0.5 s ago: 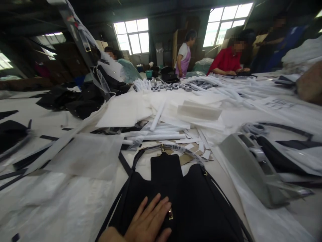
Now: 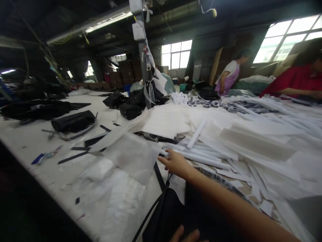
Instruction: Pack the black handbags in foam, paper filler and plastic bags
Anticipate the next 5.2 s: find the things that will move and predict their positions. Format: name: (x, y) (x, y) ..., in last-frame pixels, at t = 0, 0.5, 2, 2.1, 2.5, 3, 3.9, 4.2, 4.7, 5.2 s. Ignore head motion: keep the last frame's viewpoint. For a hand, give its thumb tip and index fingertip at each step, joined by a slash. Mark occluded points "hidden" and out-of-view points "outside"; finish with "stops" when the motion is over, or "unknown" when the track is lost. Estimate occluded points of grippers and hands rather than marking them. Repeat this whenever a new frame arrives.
thin translucent foam sheet: (132, 155) (151, 151) outside outside outside outside outside outside outside outside
right hand: (159, 158)/(162, 152) (169, 153)/(164, 148) outside outside outside outside outside outside outside outside

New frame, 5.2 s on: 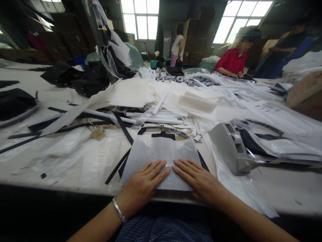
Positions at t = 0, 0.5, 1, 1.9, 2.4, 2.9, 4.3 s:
left hand: (150, 182)/(170, 171) (154, 181)/(170, 170) (163, 185)/(166, 164) (161, 177)/(162, 166) (160, 177)/(162, 167) (161, 176)/(162, 166) (160, 175)/(165, 161)
right hand: (188, 188)/(173, 167) (167, 166)/(159, 154) (166, 165)/(160, 153) (173, 167)/(166, 165) (171, 170)/(164, 168) (172, 170)/(164, 166) (168, 170)/(164, 152)

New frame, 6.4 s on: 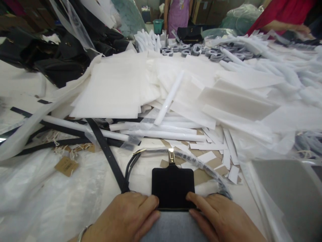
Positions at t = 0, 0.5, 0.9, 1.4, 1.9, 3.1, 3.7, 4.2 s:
black handbag: (173, 218) (173, 218) (173, 219) (172, 227) outside outside outside outside
thin translucent foam sheet: (172, 229) (176, 227) (174, 226) (173, 232) outside outside outside outside
left hand: (159, 215)/(155, 213) (167, 222)/(170, 211) unknown
right hand: (197, 214)/(189, 198) (196, 206)/(183, 193) (198, 221)/(184, 212) (196, 216)/(183, 210) (195, 223)/(183, 210) (178, 212)/(172, 201) outside outside

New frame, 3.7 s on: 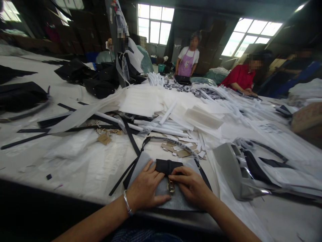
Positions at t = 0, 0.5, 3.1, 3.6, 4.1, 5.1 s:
thin translucent foam sheet: (169, 188) (169, 185) hidden (171, 189) (146, 164) (146, 166)
folded white foam pad: (204, 118) (204, 118) (196, 120) (171, 171) (164, 180) (169, 186)
left hand: (171, 199)/(167, 180) (166, 194)/(167, 185) unknown
right hand: (178, 183)/(168, 179) (172, 191)/(168, 179) (210, 121)/(207, 118) (181, 176)/(173, 164) (172, 198)/(163, 174) (172, 202)/(162, 183)

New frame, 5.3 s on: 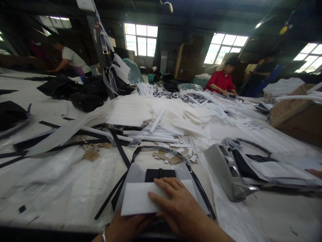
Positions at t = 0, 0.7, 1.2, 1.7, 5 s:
thin translucent foam sheet: (136, 177) (161, 199) (161, 199) (161, 199) (160, 195)
folded white foam pad: (158, 198) (162, 198) (166, 197) (164, 203) (168, 193)
white paper filler roll: (157, 120) (157, 120) (157, 120) (157, 120) (205, 136)
right hand: (161, 216)/(149, 195) (165, 213)/(154, 197) (167, 212)/(160, 196) (182, 219)/(172, 206) (207, 160)/(205, 142)

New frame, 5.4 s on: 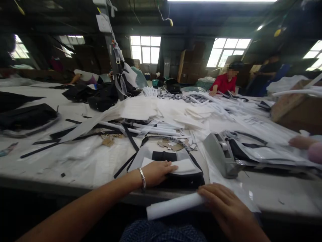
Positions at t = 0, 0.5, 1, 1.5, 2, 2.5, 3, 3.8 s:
black handbag: (166, 168) (167, 168) (165, 167) (165, 168) (166, 170) (163, 169) (160, 162) (155, 160)
thin translucent foam sheet: (164, 166) (165, 166) (163, 165) (162, 167) (163, 168) (160, 167) (153, 160) (144, 156)
folded white foam pad: (169, 166) (170, 166) (166, 168) (167, 169) (167, 168) (164, 167) (154, 157) (146, 154)
white paper filler roll: (179, 204) hidden hidden hidden hidden hidden (178, 164) (169, 156)
left hand: (165, 177)/(177, 168) (172, 187)/(179, 166) (166, 179)/(178, 171) (170, 180)/(180, 172) (171, 184)/(184, 172) (178, 191)/(184, 170) (164, 168)/(171, 155) (158, 160)/(160, 145)
right hand: (208, 202)/(198, 193) (182, 185)/(177, 179) (189, 192)/(179, 183) (193, 186)/(184, 177) (205, 189)/(208, 175) (207, 181)/(201, 171) (215, 175)/(211, 169) (218, 165)/(217, 171)

